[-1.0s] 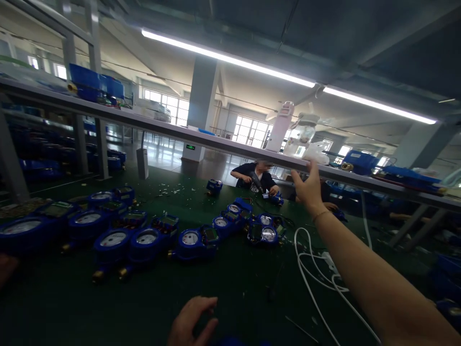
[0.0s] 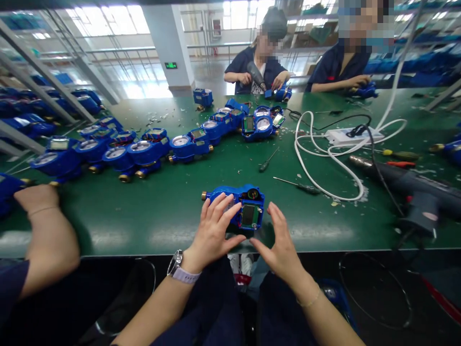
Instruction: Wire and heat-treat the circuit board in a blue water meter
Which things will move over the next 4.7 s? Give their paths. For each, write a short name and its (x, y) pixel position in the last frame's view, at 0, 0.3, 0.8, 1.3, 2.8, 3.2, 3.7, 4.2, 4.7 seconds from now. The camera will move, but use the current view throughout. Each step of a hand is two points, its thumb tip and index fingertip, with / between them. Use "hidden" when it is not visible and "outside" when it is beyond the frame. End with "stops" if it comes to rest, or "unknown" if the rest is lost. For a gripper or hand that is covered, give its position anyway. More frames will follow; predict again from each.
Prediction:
blue water meter with circuit board: (236, 209) (236, 209) (236, 210) (236, 213) (230, 214) (230, 215) (222, 216) (217, 216) (227, 211)
left hand: (243, 233)/(240, 205) (245, 229)/(245, 198) (248, 232)/(244, 205) (244, 237)/(246, 202) (244, 238)/(251, 217) (234, 237)/(247, 219) (225, 238)/(214, 212) (219, 241)/(208, 219) (234, 235)/(219, 214)
right hand: (254, 235)/(270, 205) (254, 225)/(258, 198) (251, 230)/(257, 204) (247, 234)/(257, 207) (251, 229)/(259, 204) (251, 227)/(267, 202) (232, 234)/(247, 204) (223, 235)/(237, 203) (233, 217)/(243, 195)

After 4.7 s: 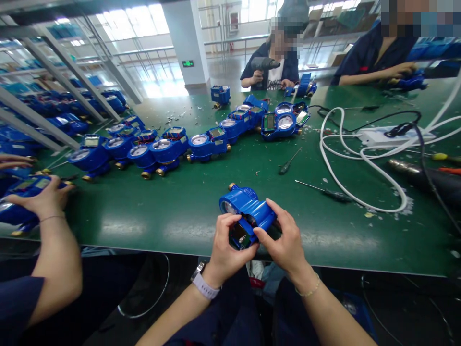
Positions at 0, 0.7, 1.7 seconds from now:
blue water meter with circuit board: (245, 215) (242, 215) (254, 206)
left hand: (254, 243)/(239, 219) (245, 246)/(242, 224) (257, 234)/(256, 217)
right hand: (256, 226)/(266, 201) (247, 234)/(259, 207) (261, 226)/(280, 197)

